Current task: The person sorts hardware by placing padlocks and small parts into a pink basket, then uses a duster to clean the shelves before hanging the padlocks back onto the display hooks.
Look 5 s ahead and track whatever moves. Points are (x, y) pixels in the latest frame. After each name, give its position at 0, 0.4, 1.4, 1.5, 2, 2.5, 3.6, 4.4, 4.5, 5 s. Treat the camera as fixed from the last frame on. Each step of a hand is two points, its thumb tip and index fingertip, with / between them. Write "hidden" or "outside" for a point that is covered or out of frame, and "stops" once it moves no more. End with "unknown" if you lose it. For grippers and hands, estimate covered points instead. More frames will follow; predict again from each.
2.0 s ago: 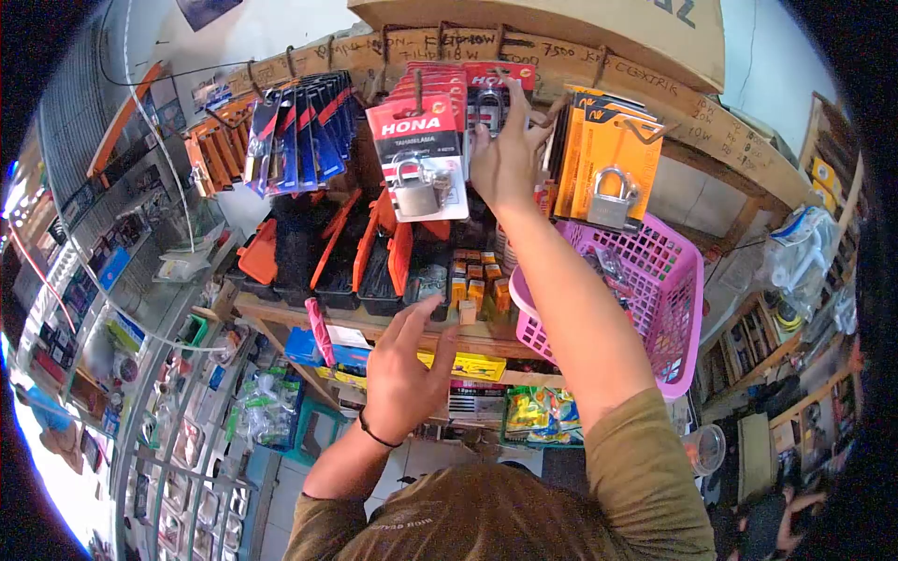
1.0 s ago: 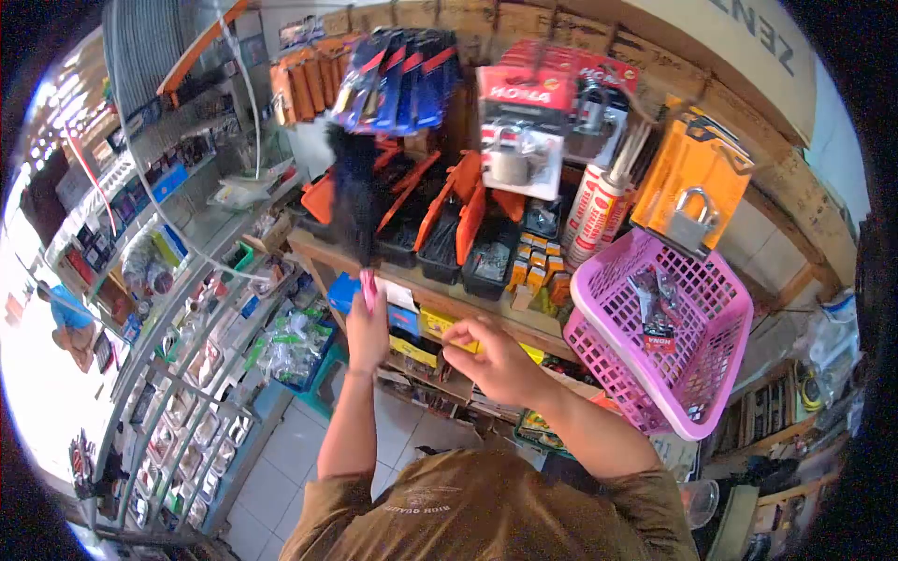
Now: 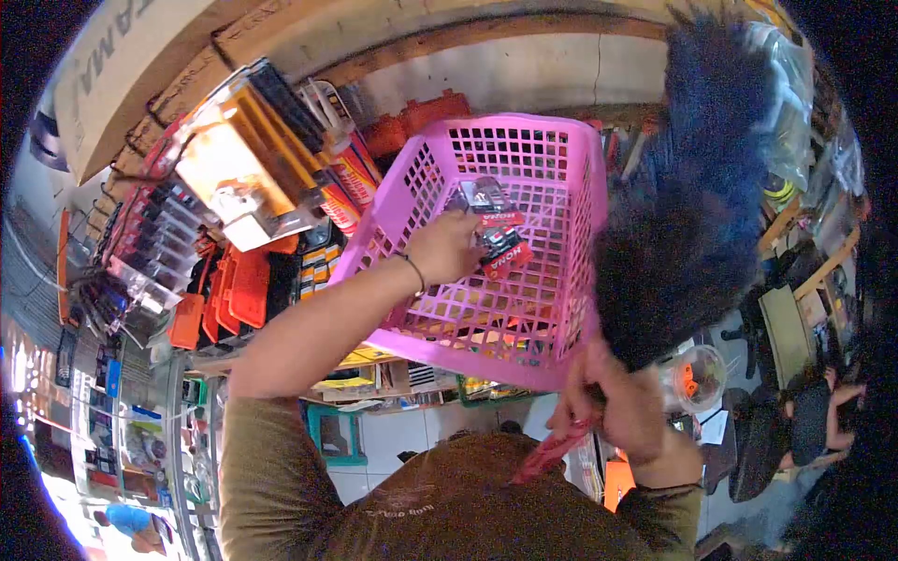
black feather duster with pink handle: (671, 245) (601, 160) (569, 183) (559, 187) (530, 208) (536, 254) (366, 398) (344, 400) (335, 418) (345, 402)
red HONA long-shackle padlock pack: (487, 203) (488, 200) (477, 217) (473, 218) (450, 228) (439, 366) hidden (313, 404) (315, 406) (327, 415)
left hand: (476, 248)/(473, 232) (487, 226)/(505, 211) (471, 205)/(469, 198) (464, 200)/(461, 192) (425, 203)/(418, 192) (348, 304)/(369, 274) (256, 381)/(295, 346) (263, 399)/(289, 359) (264, 402)/(290, 364) (263, 401)/(293, 367)
right hand: (589, 340)/(570, 388) (581, 301)/(573, 309) (579, 324)/(577, 342) (579, 324)/(578, 346) (603, 361)/(599, 364) (507, 410)/(514, 369) (504, 462)/(503, 438) (472, 473)/(469, 445) (469, 476)/(463, 449) (458, 469)/(465, 449)

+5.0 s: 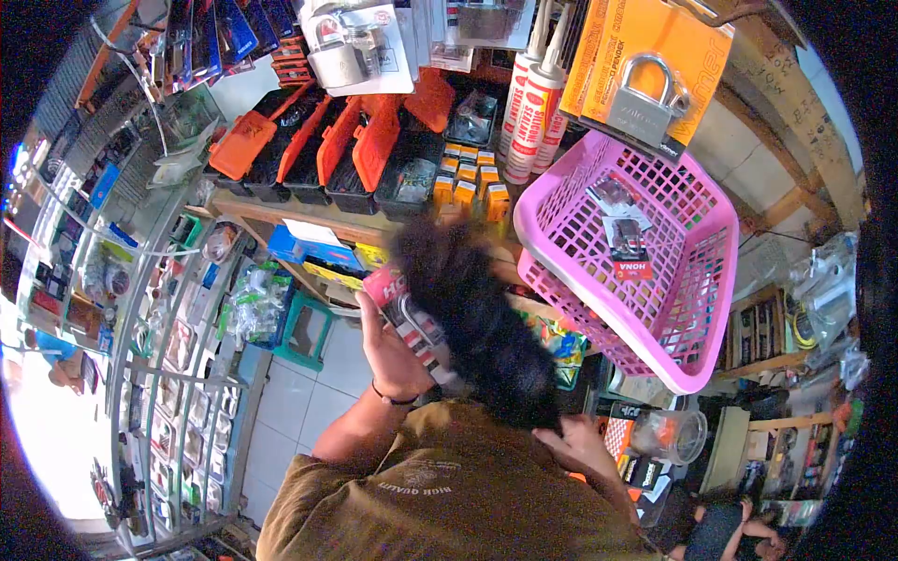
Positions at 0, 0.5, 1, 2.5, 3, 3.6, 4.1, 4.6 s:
black feather duster with pink handle: (484, 330) (490, 316) (475, 336) (500, 311) (422, 305) (397, 317) (386, 318) (350, 336)
red HONA long-shackle padlock pack: (414, 330) (416, 327) (403, 316) (433, 313) (397, 315) (327, 330) (313, 323) (307, 292)
left hand: (372, 289)/(428, 261) (366, 298)/(432, 268) (374, 290)/(434, 265) (387, 288)/(434, 261) (362, 302)/(379, 298) (293, 309)/(337, 268) (268, 310)/(304, 260) (260, 306)/(299, 260)
right hand: (537, 435)/(540, 416) (542, 431)/(548, 416) (550, 435)/(552, 420) (547, 422)/(550, 409) (488, 395)/(501, 379) (469, 396)/(478, 375) (460, 386)/(482, 393) (430, 387)/(459, 399)

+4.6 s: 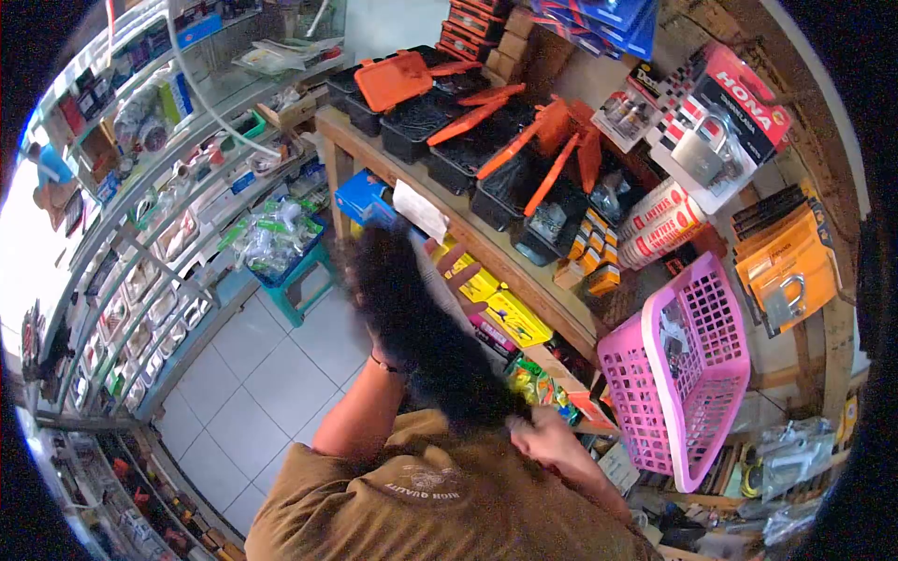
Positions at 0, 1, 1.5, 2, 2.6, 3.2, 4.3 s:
black feather duster with pink handle: (424, 337) (452, 78) (467, 96) stops
red HONA long-shackle padlock pack: (432, 280) (294, 364) (618, 340) (830, 340) (794, 394) (817, 310) (770, 152)
left hand: (368, 267)/(435, 241) (237, 348)/(291, 308) (594, 368)/(573, 261) unknown
right hand: (500, 422)/(514, 441) (387, 104)/(429, 91) (623, 410)/(636, 359) unknown

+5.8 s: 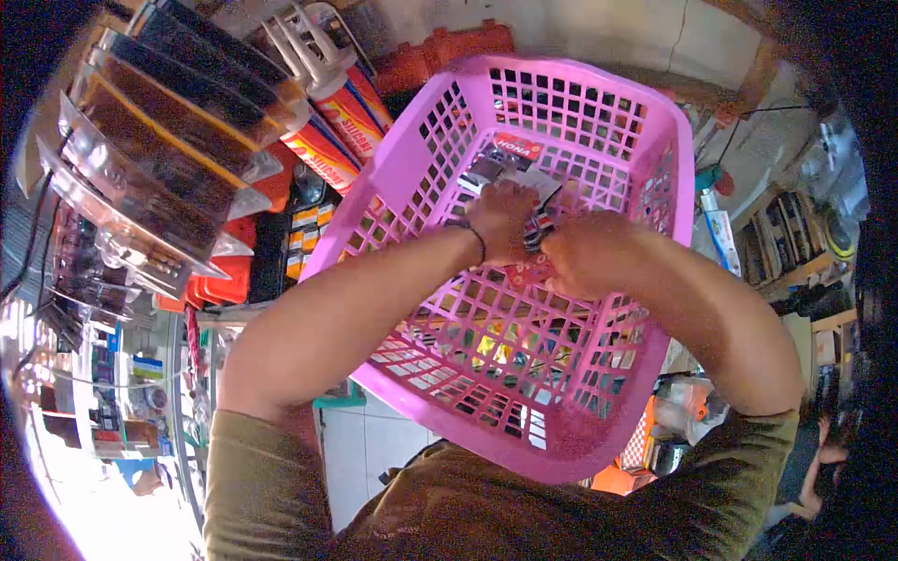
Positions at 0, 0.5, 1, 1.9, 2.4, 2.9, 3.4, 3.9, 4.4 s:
red HONA short-shackle padlock pack: (533, 245) (504, 291) (506, 295) (506, 295) (506, 295) (501, 305) (511, 287) (299, 496) (254, 473)
small orange padlock pack: hidden hidden hidden (471, 253) (441, 294) (439, 279) (439, 279) (439, 279) hidden
left hand: (531, 256)/(534, 199) (524, 275)/(502, 244) (519, 179)/(505, 179) (451, 280)/(469, 260) (397, 300)/(392, 303) (352, 323)/(346, 313) (355, 324)/(353, 313) (216, 429)/(280, 414) (239, 478)/(261, 450)
right hand: (552, 279)/(565, 255) (558, 241)/(582, 234) (571, 169)/(578, 171) (491, 218)/(475, 192) (483, 261)/(463, 253) (479, 317)/(492, 238) (493, 310)/(503, 228) (332, 525)/(276, 493) (191, 409)/(197, 390)

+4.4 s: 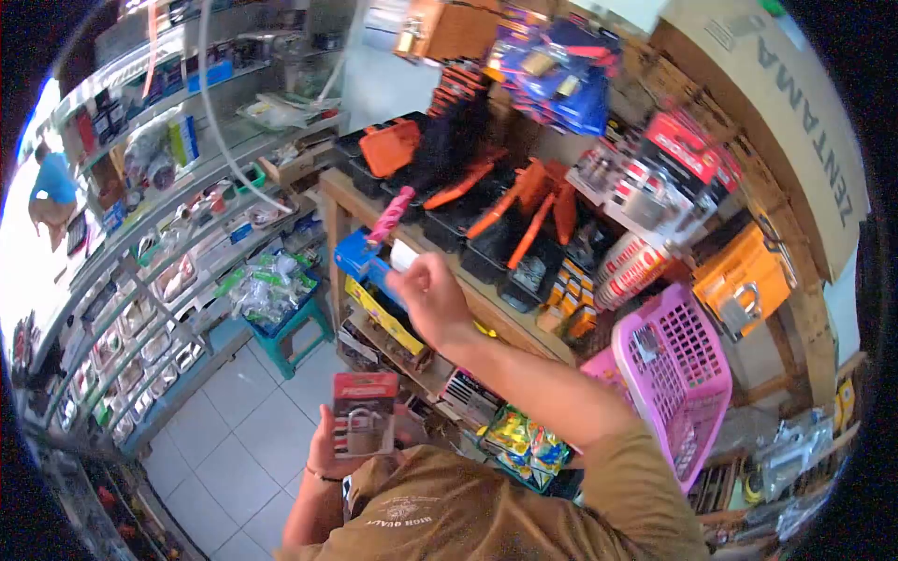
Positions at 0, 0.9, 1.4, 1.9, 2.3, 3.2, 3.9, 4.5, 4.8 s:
black feather duster with pink handle: (439, 151) (396, 393) (435, 406) (461, 388) (552, 370) (472, 387) (466, 377) (441, 377) (446, 361)
red HONA short-shackle padlock pack: (363, 415) (439, 351) (479, 315) (496, 300) (494, 313) (501, 300) (498, 293) (455, 299) (428, 305)
left hand: (320, 403)/(385, 394) (339, 358)/(367, 324) (464, 303)/(503, 296) (461, 282)/(517, 284) (446, 294)/(501, 289) (474, 288)/(515, 277) (462, 279)/(505, 273) (465, 302)/(484, 290) (390, 304)/(428, 278)
right hand: (388, 286)/(396, 273) (472, 469)/(478, 458) (491, 488)/(499, 489) (503, 482)/(508, 489) (512, 476)/(519, 489) (518, 471)/(528, 479) (511, 462)/(520, 466) (501, 457)/(509, 460) (489, 457)/(497, 456)

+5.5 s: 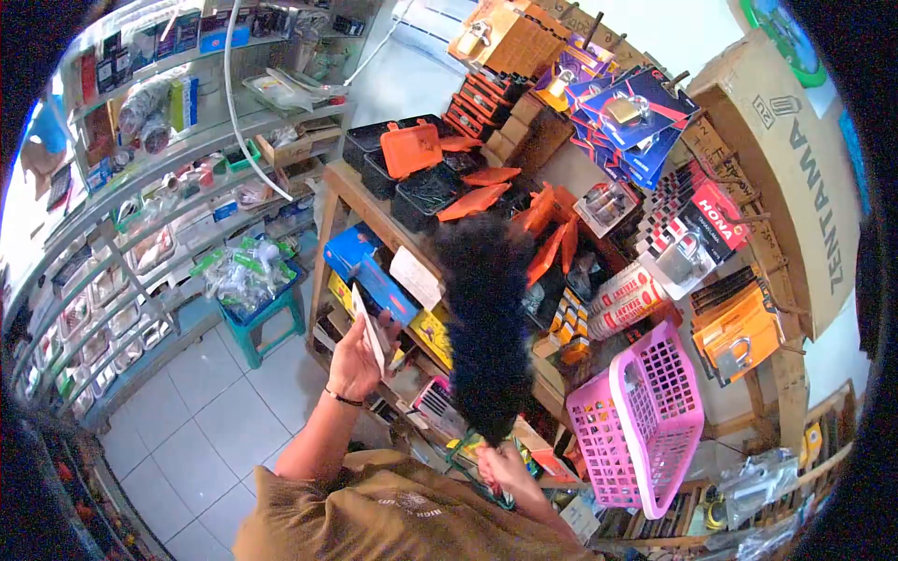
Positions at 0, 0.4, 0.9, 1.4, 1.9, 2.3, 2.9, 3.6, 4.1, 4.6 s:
black feather duster with pink handle: (488, 334) (388, 363) (340, 397) (356, 375) (378, 363) (389, 354) (384, 338) (443, 173) stops
red HONA short-shackle padlock pack: (369, 327) (342, 327) (299, 326) (328, 309) (328, 322) (328, 332) (314, 324) (320, 351) (577, 370) (654, 397)
left hand: (361, 318)/(378, 310) (314, 313)/(335, 285) (258, 332)/(294, 287) (299, 325)/(336, 293) (296, 316)/(339, 281) (297, 314)/(340, 285) (269, 318)/(302, 287) (272, 343)/(314, 307) (580, 395)/(565, 306) (627, 386)/(658, 343)
right hand: (477, 448)/(483, 462) (458, 453)/(475, 455) (430, 468)/(443, 464) (437, 465)/(438, 447) (438, 458)/(446, 454) (441, 448)/(441, 438) (431, 450)/(440, 462) (441, 248)/(402, 263) (548, 412)/(572, 365) (652, 420)/(664, 389)

